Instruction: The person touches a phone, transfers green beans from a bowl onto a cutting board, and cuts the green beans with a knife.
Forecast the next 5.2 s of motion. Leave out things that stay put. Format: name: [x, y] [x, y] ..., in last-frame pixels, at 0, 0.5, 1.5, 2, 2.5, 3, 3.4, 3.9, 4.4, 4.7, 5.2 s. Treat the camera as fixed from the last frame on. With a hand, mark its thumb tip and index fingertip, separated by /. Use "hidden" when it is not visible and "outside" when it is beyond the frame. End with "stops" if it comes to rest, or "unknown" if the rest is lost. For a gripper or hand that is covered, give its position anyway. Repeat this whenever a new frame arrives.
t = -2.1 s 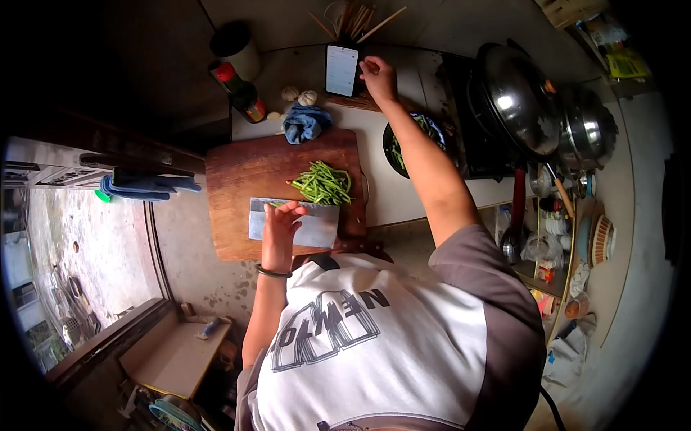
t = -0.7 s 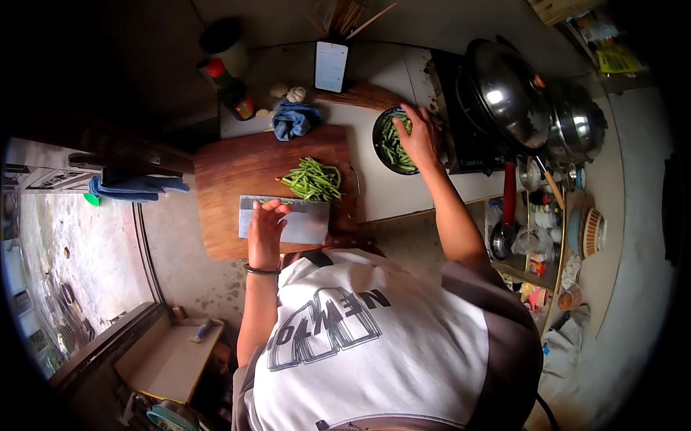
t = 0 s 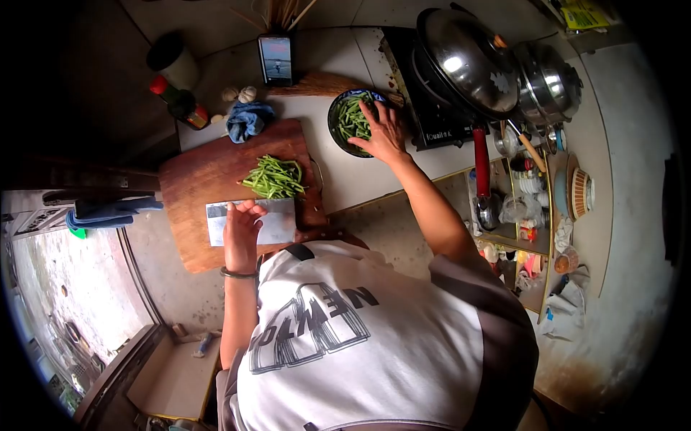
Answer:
steel cleaver: [268, 221] [268, 221] [268, 221] [268, 221] [268, 221] [268, 221] [268, 221] [272, 220] [283, 225] [290, 227] [295, 203]
handful of green beans: [360, 122] [361, 119] [371, 119] [361, 122] [194, 210] [181, 202] [199, 206] [205, 198] [202, 194] [196, 200] [196, 207]
left hand: [228, 205]/[252, 204] [226, 210]/[251, 208] [224, 228]/[237, 227] [214, 237]/[226, 233] [171, 228]/[166, 217] [175, 203]/[167, 193] [183, 188]/[177, 182] [227, 203]/[193, 182] [212, 196]/[190, 182] [205, 214]/[199, 208] [224, 210]/[223, 196]
right hand: [353, 142]/[361, 102] [354, 130]/[360, 107] [369, 108]/[373, 102] [352, 111]/[353, 106] [186, 211]/[184, 198] [181, 213]/[175, 199] [197, 201]/[190, 185] [306, 242]/[282, 216] [331, 238]/[307, 226] [338, 235]/[320, 219] [338, 223]/[352, 217]

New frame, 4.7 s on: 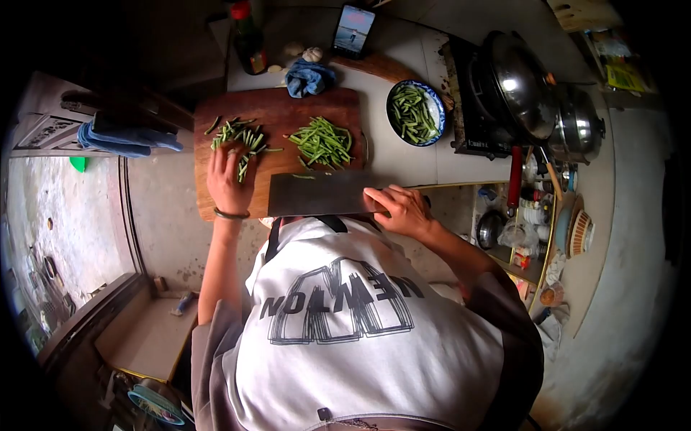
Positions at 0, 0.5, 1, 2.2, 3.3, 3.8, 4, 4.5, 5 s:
steel cleaver: [326, 194] [335, 172] [343, 149] [345, 190] [335, 180] [333, 173] [336, 181] [334, 169] [333, 185]
left hand: [250, 156]/[247, 147] [262, 160]/[265, 146] [288, 157]/[289, 146] [307, 193]/[309, 174] [304, 194]/[305, 171] [304, 189]/[305, 172] [304, 188]/[304, 173] [305, 190]/[305, 172] [299, 191]/[302, 174]
right hand: [378, 211]/[367, 190] [380, 199]/[393, 197] [381, 194]/[388, 195] [381, 209]/[385, 203] [381, 198]/[386, 196] [373, 196]/[380, 198] [380, 201]/[391, 204] [372, 193]/[378, 194] [372, 211]/[383, 215]

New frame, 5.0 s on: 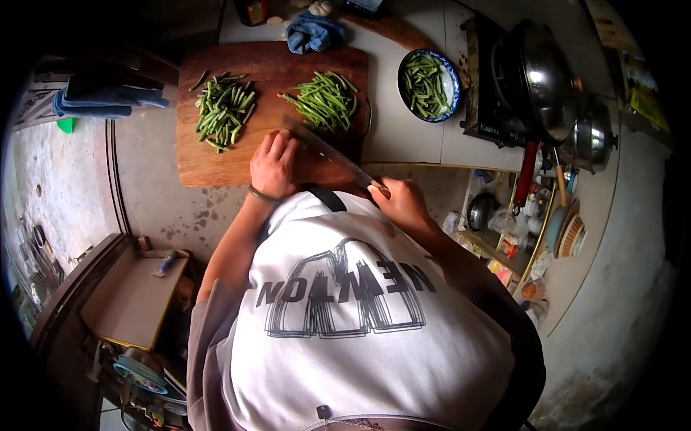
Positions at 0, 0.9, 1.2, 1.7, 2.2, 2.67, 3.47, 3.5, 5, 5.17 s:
left hand: [290, 158]/[295, 140] [291, 148]/[295, 140] [292, 148]/[296, 139] [228, 151]/[221, 143] [293, 146]/[300, 132] [299, 157]/[303, 139] stops

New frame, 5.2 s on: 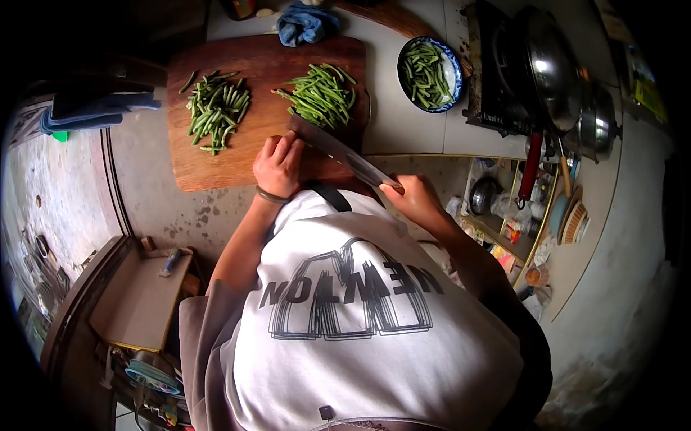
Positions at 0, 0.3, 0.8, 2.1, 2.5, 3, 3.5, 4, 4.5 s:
steel cleaver: [338, 151] [335, 148] [336, 144] [346, 142] [340, 149] [341, 142] [338, 143] [335, 141] [334, 137]
left hand: [295, 154]/[301, 140] [295, 154]/[301, 140] [296, 153]/[301, 140] [225, 135]/[220, 127] [284, 129]/[285, 117] [293, 149]/[301, 132] [290, 141]/[295, 129] [291, 136]/[297, 128] [283, 132]/[290, 121]

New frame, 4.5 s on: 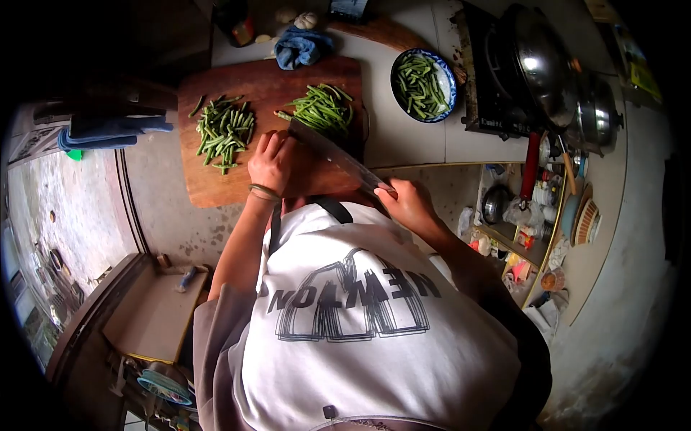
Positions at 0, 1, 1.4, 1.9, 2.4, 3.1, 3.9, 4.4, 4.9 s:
right hand: [377, 191]/[388, 195] [378, 183]/[389, 188] [377, 186]/[387, 190] [361, 180]/[374, 188] [376, 186]/[386, 188] [368, 177]/[380, 182] [365, 172]/[377, 176] [382, 182]/[394, 188] [377, 192]/[388, 196]

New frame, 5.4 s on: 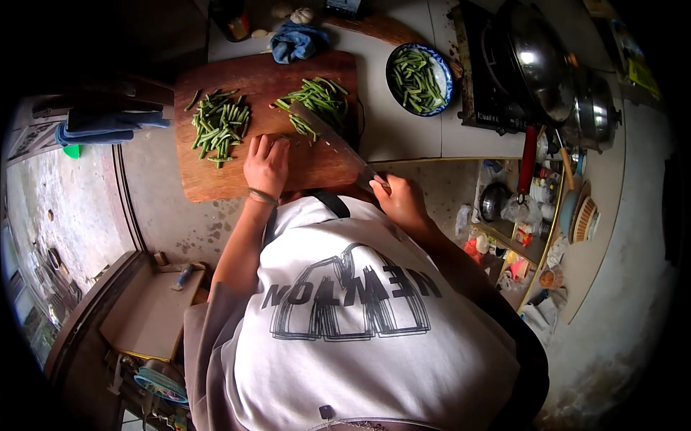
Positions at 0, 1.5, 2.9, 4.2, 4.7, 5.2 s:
steel cleaver: [333, 140] [326, 152] [322, 149] [325, 154] [325, 152] [317, 156]
left hand: [284, 147]/[285, 141] [285, 162]/[290, 144] [284, 154]/[289, 145] stops
right hand: [372, 183]/[380, 188] [368, 184]/[377, 184] [372, 176]/[380, 174] [370, 182]/[380, 182] [371, 181]/[378, 179] [355, 182]/[367, 181]

